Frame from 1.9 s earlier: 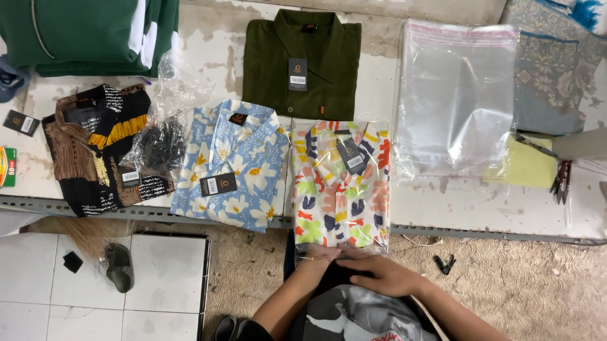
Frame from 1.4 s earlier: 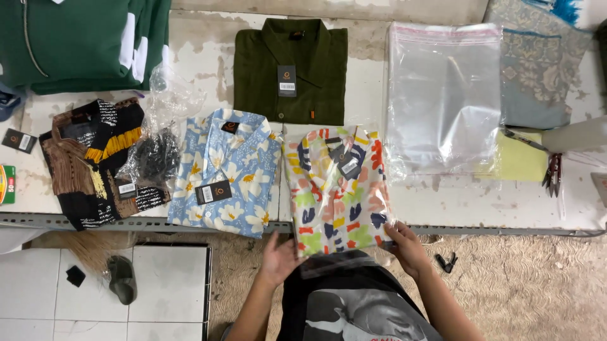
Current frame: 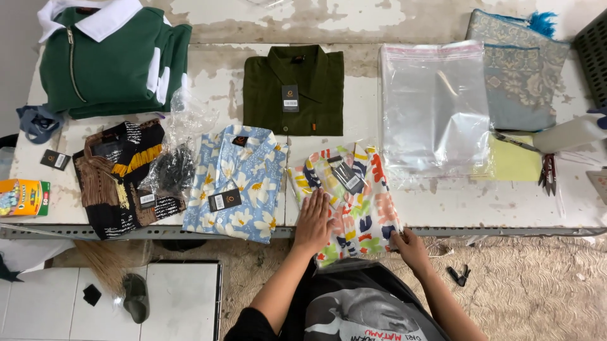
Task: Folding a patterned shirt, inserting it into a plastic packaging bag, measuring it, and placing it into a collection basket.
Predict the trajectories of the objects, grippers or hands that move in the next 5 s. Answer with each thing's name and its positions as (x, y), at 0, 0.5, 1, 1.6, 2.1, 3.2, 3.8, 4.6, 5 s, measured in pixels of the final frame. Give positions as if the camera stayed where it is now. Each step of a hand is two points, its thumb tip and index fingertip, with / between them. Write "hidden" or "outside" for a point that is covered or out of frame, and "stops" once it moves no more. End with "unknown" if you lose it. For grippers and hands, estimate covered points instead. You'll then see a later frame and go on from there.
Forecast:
colorful patterned shirt in clear plastic bag: (345, 204) (346, 206) (348, 204) (353, 201) (345, 201) (373, 159) (362, 159) stops
left hand: (335, 219)/(327, 196) (312, 195)/(321, 179) (314, 174)/(320, 175) (316, 189)/(323, 172) (309, 216)/(291, 202) (310, 195)/(314, 197) (350, 222)/(335, 198) (348, 212)/(346, 211) (354, 216)/(348, 205)
right hand: (392, 235)/(394, 241) (375, 220)/(380, 218) (329, 201)/(334, 196) (347, 203)/(352, 188) (390, 203)/(402, 187) (313, 224)/(315, 192) (387, 219)/(387, 216) (424, 218)/(423, 202) (414, 203)/(422, 188)

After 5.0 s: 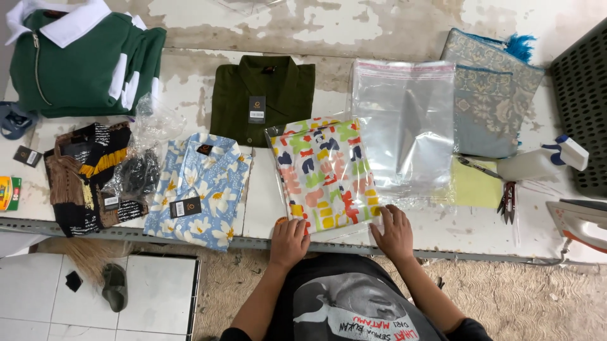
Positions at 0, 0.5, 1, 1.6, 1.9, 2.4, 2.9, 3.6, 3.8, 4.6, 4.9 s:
colorful patterned shirt in clear plastic bag: (324, 176) (322, 176) (321, 174) (324, 174) (322, 179) (324, 178) (316, 188) (311, 194) (310, 195) (305, 182) (303, 173)
left hand: (309, 231)/(305, 220) (305, 230)/(300, 219) (299, 225)/(299, 229) (299, 226)/(299, 227) (306, 242)/(312, 228) (306, 253)/(318, 239) (280, 238)/(286, 229) (272, 238)/(262, 221) (270, 238)/(262, 218) (258, 216)/(250, 201) (263, 217)/(256, 198)
right hand: (372, 221)/(380, 207) (368, 214)/(369, 205) (366, 216)/(368, 208) (378, 210)/(375, 209) (384, 219)/(382, 201) (367, 222)/(368, 199) (352, 233)/(362, 214) (331, 254)/(347, 238) (328, 252)/(354, 236) (330, 222)/(344, 224) (341, 218)/(353, 215)

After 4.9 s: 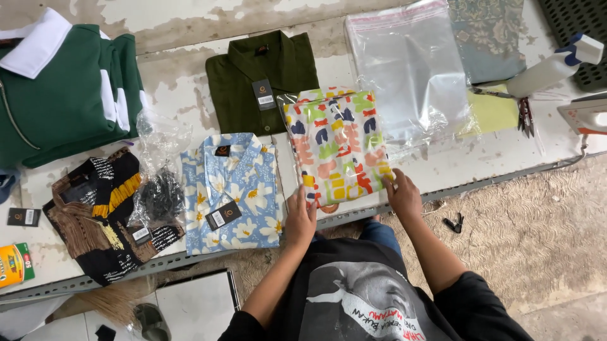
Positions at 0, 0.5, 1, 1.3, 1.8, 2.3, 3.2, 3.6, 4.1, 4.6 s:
left hand: (314, 201)/(300, 184) (304, 217)/(305, 206) (298, 224)/(292, 224) (306, 226)/(302, 225) (303, 229)/(305, 224) (304, 228)/(306, 223) (304, 219)/(306, 221) (302, 224)/(305, 221) (302, 219)/(303, 225) (305, 219)/(306, 226)
right hand: (384, 180)/(394, 173) (397, 199)/(395, 179) (390, 199)/(389, 189) (322, 218)/(318, 214) (306, 223)/(303, 221) (307, 223)/(308, 220) (307, 221)/(305, 218) (308, 221)/(305, 217) (310, 223)/(309, 220) (309, 224)/(308, 223)

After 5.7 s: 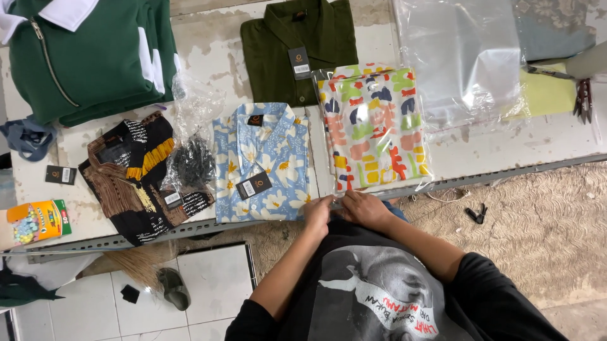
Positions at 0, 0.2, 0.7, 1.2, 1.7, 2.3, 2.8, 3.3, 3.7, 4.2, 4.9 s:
colorful patterned shirt in clear plastic bag: (372, 129) (372, 131) (369, 133) (371, 135) (369, 136) (370, 140) (371, 141) (372, 137) (374, 136) stops
left hand: (334, 195)/(334, 201) (330, 198)/(329, 201) (327, 199)/(326, 203) (327, 194)/(322, 198) (328, 199)/(324, 200) (333, 203)/(331, 205) (335, 205)/(325, 205) (335, 202)/(336, 203) (334, 198)/(334, 203) (350, 194)/(333, 196) (352, 193)/(336, 201)
right hand: (343, 209)/(347, 205) (362, 214)/(365, 211) (547, 232)/(544, 229) (443, 193)/(440, 192) (426, 183)/(424, 190) (436, 184)/(436, 192) (435, 183)/(434, 188) (439, 176)/(442, 180) (448, 166)/(446, 173) (425, 187)/(428, 162) (400, 198)/(403, 170)

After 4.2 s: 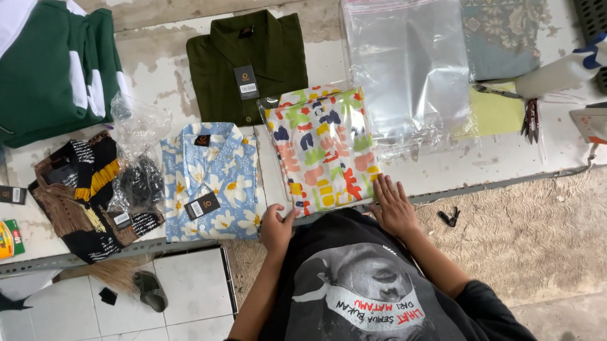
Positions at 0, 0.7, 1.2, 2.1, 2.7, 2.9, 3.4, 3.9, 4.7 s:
colorful patterned shirt in clear plastic bag: (322, 151) (325, 152) (319, 170) (356, 162) (353, 157) stops
left hand: (298, 211)/(282, 211) (299, 209)/(288, 215) (279, 202)/(299, 205) (342, 167)/(328, 142) (352, 172)/(345, 146) (351, 171)/(345, 145) (350, 172)/(344, 144) (352, 171)/(344, 145) (349, 145)/(334, 119)
right hand: (371, 204)/(373, 180) (346, 215)/(345, 189) (346, 207)/(336, 184) (389, 168)/(409, 145) (369, 166)/(371, 140) unknown

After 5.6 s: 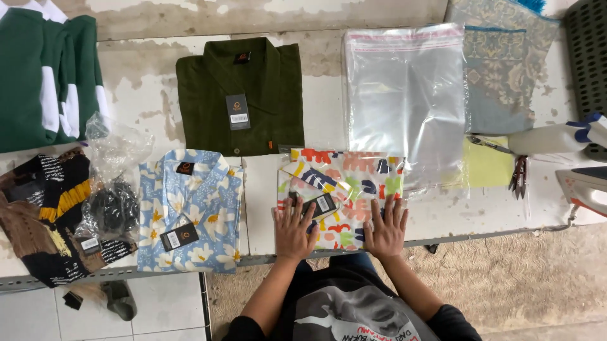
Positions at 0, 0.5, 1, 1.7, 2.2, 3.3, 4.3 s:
colorful patterned shirt in clear plastic bag: (340, 200) (339, 196) (331, 219) (358, 222) (382, 211) outside outside
left hand: (317, 224)/(316, 202) (283, 212)/(268, 194) (287, 230)/(287, 212) (303, 225)/(304, 211) (330, 220)/(317, 201) outside outside
right hand: (365, 220)/(374, 196) (390, 206)/(411, 189) (384, 218)/(385, 211) (408, 225)/(408, 215) (427, 214)/(428, 214) outside outside

